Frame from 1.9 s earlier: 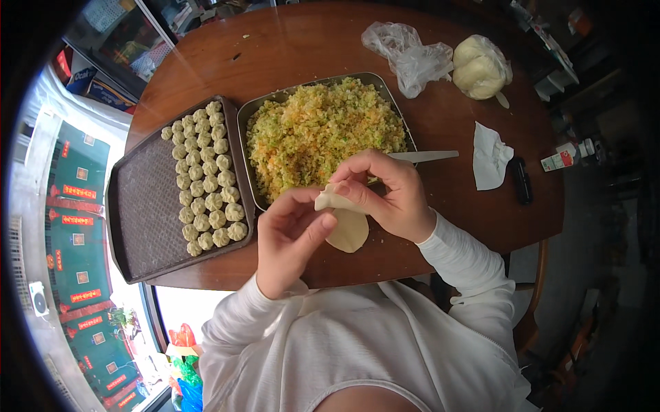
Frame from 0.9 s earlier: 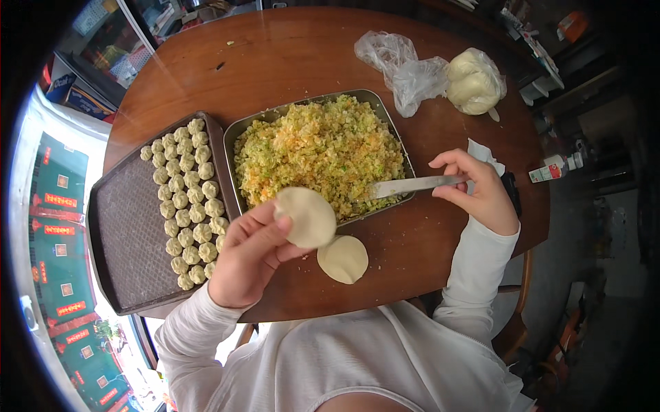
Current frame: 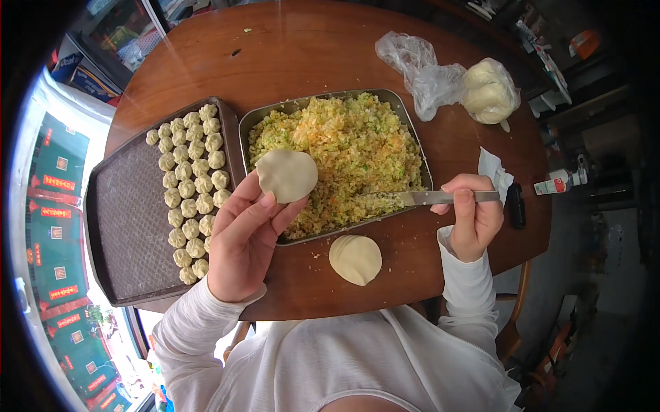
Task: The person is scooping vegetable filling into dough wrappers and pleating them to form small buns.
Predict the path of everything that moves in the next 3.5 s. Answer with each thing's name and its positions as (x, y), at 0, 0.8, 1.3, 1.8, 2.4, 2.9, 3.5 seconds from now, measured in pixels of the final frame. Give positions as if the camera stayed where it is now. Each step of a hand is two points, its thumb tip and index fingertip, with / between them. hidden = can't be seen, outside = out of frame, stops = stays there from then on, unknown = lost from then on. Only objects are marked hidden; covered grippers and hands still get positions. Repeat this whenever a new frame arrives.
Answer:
round dough wrapper: (287, 175) (297, 181) (316, 200) (293, 183) (288, 181) (306, 189) (308, 199)
flat metal filling spatula: (425, 198) (420, 186) (391, 200) (346, 208) (369, 185) (360, 188) (379, 195)
left hand: (267, 193)/(284, 160) (282, 195)/(295, 165) (292, 207)/(312, 183) (269, 194)/(291, 170) (266, 194)/(289, 168) (293, 218)/(312, 181) (292, 232)/(312, 184)
right hand: (459, 186)/(450, 185) (475, 163)/(459, 167) (453, 223)/(439, 206) (385, 275)/(385, 259) (403, 259)/(404, 239) (433, 181)/(407, 174) (444, 173)/(422, 173)

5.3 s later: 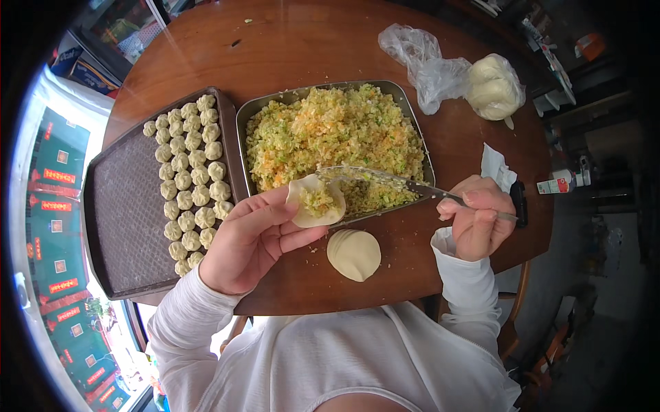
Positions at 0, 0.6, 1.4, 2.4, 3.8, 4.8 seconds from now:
round dough wrapper: (316, 201) (301, 188) (299, 184) (307, 192) (308, 195) (312, 199)
flat metal filling spatula: (415, 187) (423, 174) (428, 198) (434, 175) (441, 194) (447, 163)
left hand: (287, 201)/(316, 188) (275, 187)/(302, 177) (276, 185)/(300, 173) (289, 202)/(308, 178) (275, 195)/(303, 179) (286, 195)/(311, 188)
right hand: (492, 215)/(464, 194) (496, 213)/(473, 192) (452, 218)/(450, 199) (504, 174)/(483, 165) (476, 202)/(474, 195) (482, 151)/(473, 147)

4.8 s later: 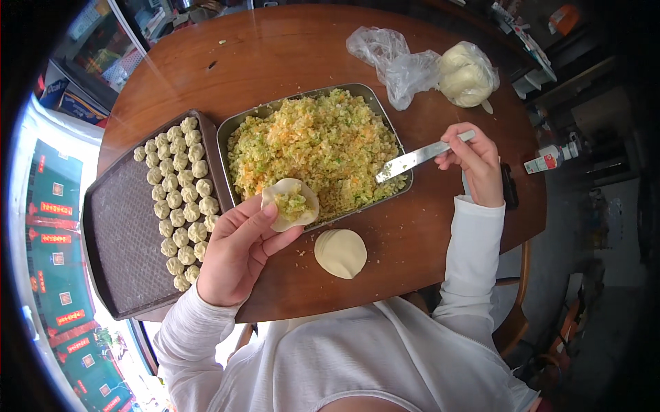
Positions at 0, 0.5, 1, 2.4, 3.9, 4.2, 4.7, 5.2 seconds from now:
round dough wrapper: (291, 204) (304, 220) stops
left hand: (265, 202)/(290, 193) (284, 220)/(307, 206) (287, 223)/(306, 202) (285, 218)/(311, 204) (304, 237)/(313, 204) (304, 238)/(313, 206) (306, 241)/(318, 211) (297, 240)/(313, 210)
right hand: (455, 137)/(447, 135) (422, 166)/(434, 145) (324, 227)/(324, 217) (333, 212)/(334, 209) (353, 231)/(337, 220) (343, 230)/(341, 222) (348, 235)/(338, 218) (345, 197)/(343, 199)

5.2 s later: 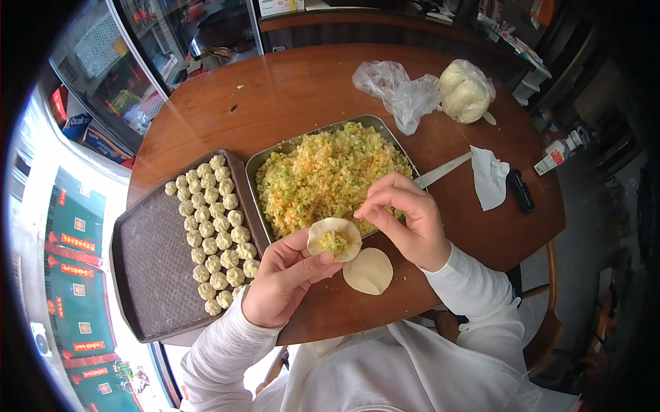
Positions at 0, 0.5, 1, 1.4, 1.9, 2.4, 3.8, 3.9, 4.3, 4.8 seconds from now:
round dough wrapper: (334, 240) (326, 232) (328, 238) (328, 240) (330, 242) (331, 249) (333, 254) stops
left hand: (325, 254)/(339, 228) (316, 241)/(328, 221) (325, 244)/(334, 226) (325, 242)/(334, 229) (329, 245)/(336, 230) (331, 247)/(338, 232) (332, 250)/(335, 235) (332, 248)/(333, 231) (329, 247)/(326, 235) (333, 253)/(334, 239)
right hand: (367, 213)/(366, 215) (358, 216)/(358, 211) (354, 238)/(357, 231) (352, 239)/(354, 232) (354, 238)/(353, 232) (352, 240)/(355, 233) (351, 244)/(351, 235) stops

